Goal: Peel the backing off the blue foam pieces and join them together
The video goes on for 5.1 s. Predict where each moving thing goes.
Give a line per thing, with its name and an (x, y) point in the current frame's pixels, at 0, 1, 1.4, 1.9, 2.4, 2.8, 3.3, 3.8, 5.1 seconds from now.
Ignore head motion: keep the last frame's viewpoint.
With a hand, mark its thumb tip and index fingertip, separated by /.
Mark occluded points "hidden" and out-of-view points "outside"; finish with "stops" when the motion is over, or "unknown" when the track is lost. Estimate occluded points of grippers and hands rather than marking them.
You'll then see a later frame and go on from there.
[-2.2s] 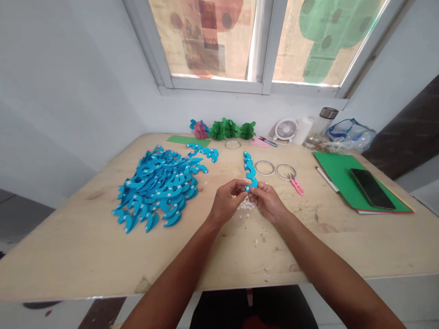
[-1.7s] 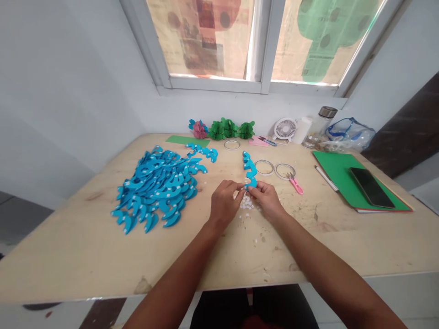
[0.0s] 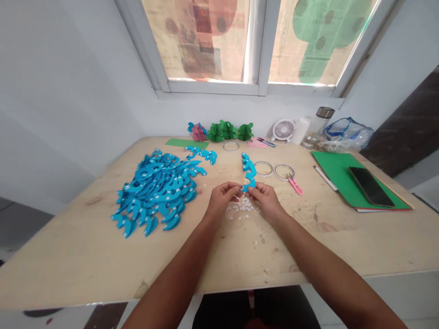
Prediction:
left hand: (240, 188)/(242, 189) (241, 191)/(241, 194) (242, 192)/(242, 196) (241, 191)/(241, 193) (241, 193)/(242, 194) (241, 195)/(242, 196) stops
right hand: (247, 188)/(246, 193) (244, 193)/(245, 196) (244, 195)/(245, 197) (246, 197)/(244, 196) (244, 196)/(245, 198) (244, 196)/(246, 198) (244, 196)/(245, 199) (244, 198)/(245, 200) (245, 200)/(244, 200)

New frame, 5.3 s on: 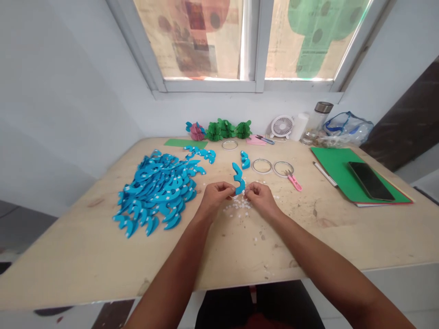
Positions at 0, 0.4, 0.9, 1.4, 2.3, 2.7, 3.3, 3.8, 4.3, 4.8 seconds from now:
blue foam crescent strip: (239, 179) (238, 178) (242, 178) (244, 177) (247, 178) (246, 177) (251, 174) (252, 174) (248, 176) (247, 177)
left hand: (236, 190)/(236, 193) (235, 189)/(235, 192) (237, 188)/(237, 191) (244, 195)/(244, 185) (243, 194)/(247, 186) (243, 192)/(241, 192) (239, 198)/(245, 193) (233, 193)/(235, 188) (173, 200)/(173, 197) (188, 196)/(186, 192)
right hand: (246, 193)/(246, 194) (250, 187)/(248, 190) (244, 188)/(245, 193) (246, 186)/(246, 191) (247, 186)/(247, 189) (247, 187)/(247, 189) (251, 184)/(251, 186) (251, 183)/(251, 185) (249, 186)/(249, 188) (247, 188)/(247, 190)

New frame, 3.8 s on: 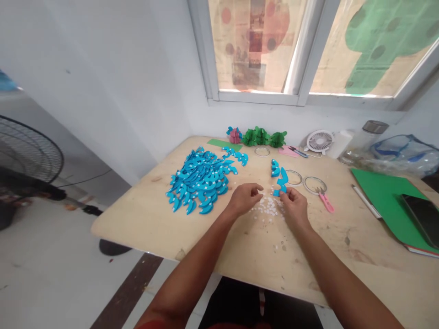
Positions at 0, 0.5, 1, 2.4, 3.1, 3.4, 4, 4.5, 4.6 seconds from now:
blue foam crescent strip: (282, 183) (277, 184) (276, 185) (271, 187) (272, 185) (272, 187) (268, 187) stops
blue foam crescent strip with white tabs: hidden hidden (218, 186) (266, 194) (264, 190) (258, 186) (266, 189) stops
left hand: (261, 196)/(264, 193) (210, 191)/(210, 188) (224, 190)/(223, 186) (263, 192)/(263, 191) (263, 190)/(260, 190) (258, 186)/(257, 186) (265, 189)/(262, 190) stops
right hand: (280, 191)/(279, 194) (277, 194)/(276, 196) (275, 195)/(274, 197) (271, 197)/(270, 199) (272, 195)/(270, 197) (272, 194)/(271, 197) (268, 197)/(268, 200) stops

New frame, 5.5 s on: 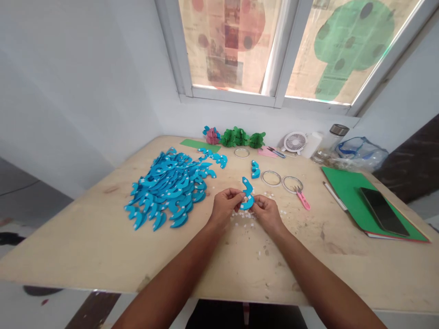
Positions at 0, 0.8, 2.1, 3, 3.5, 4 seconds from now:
right hand: (248, 204)/(248, 206) (248, 204)/(246, 206) (248, 205)/(246, 206) (248, 204)/(246, 206) (247, 205)/(247, 208) (256, 197)/(251, 199)

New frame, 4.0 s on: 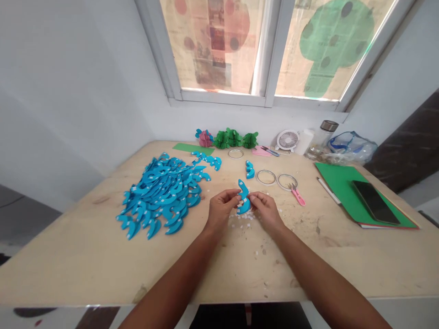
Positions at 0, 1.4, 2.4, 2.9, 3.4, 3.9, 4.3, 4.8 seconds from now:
blue foam crescent strip: (245, 196) (250, 203) (251, 206) (251, 209) (251, 210) (248, 202) (247, 199) (246, 199)
blue foam crescent strip with white tabs: (244, 198) (249, 205) (250, 208) (251, 211) (251, 212) (248, 204) (247, 201) (246, 200)
left hand: (242, 198)/(240, 191) (248, 206)/(248, 198) (247, 209)/(249, 201) (248, 211)/(251, 203) (249, 211)/(251, 204) (248, 205)/(245, 197) (245, 202)/(244, 195) (245, 201)/(242, 195)

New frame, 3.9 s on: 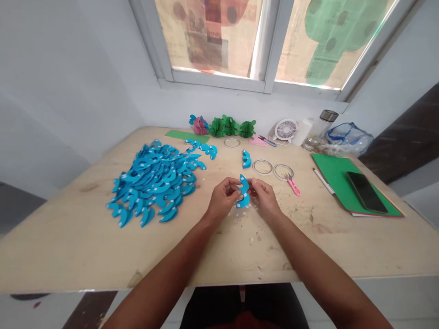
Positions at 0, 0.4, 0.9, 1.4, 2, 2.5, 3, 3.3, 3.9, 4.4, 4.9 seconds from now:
blue foam crescent strip: (244, 191) (243, 189) (242, 188) (242, 187) (245, 179) (247, 179) (248, 179) (247, 178) (243, 177) (251, 183) (247, 180)
right hand: (253, 181)/(245, 185) (243, 190)/(243, 193) (242, 191)/(244, 196) (245, 188)/(243, 194) (246, 186)/(246, 192) (248, 186)/(249, 192) (249, 186)/(247, 189) (248, 187)/(247, 189) stops

